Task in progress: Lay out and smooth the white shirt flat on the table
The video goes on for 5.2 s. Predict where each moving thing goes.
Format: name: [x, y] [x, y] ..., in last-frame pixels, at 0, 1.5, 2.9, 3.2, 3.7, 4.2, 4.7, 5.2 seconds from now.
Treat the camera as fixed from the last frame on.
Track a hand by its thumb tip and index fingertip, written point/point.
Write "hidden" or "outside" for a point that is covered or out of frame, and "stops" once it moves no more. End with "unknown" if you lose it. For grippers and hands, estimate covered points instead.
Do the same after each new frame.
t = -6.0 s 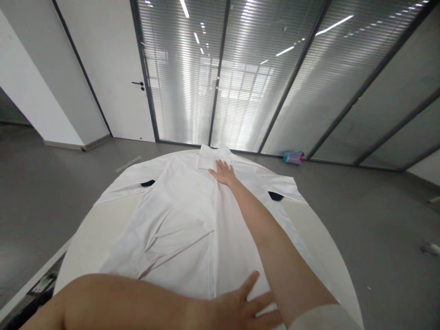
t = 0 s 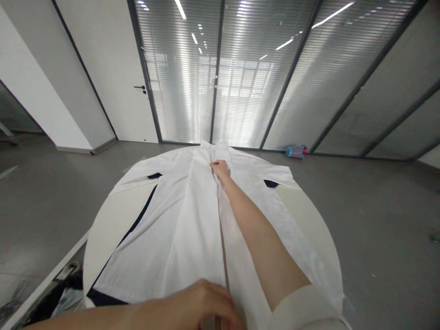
white shirt with navy trim: [208, 227] [215, 219] [213, 221] [213, 221] [214, 223] stops
left hand: outside [214, 163]/[211, 155] [213, 171]/[213, 165] [212, 171]/[212, 165] [214, 173]/[213, 164] [215, 172]/[216, 166] [226, 198]/[228, 186] [224, 197]/[227, 186]
right hand: [211, 165]/[211, 166] [208, 267]/[197, 233] [209, 266]/[197, 233] [209, 267]/[197, 233] [209, 275]/[194, 241] [210, 278]/[194, 244] [209, 281]/[194, 248] [209, 279]/[193, 250]

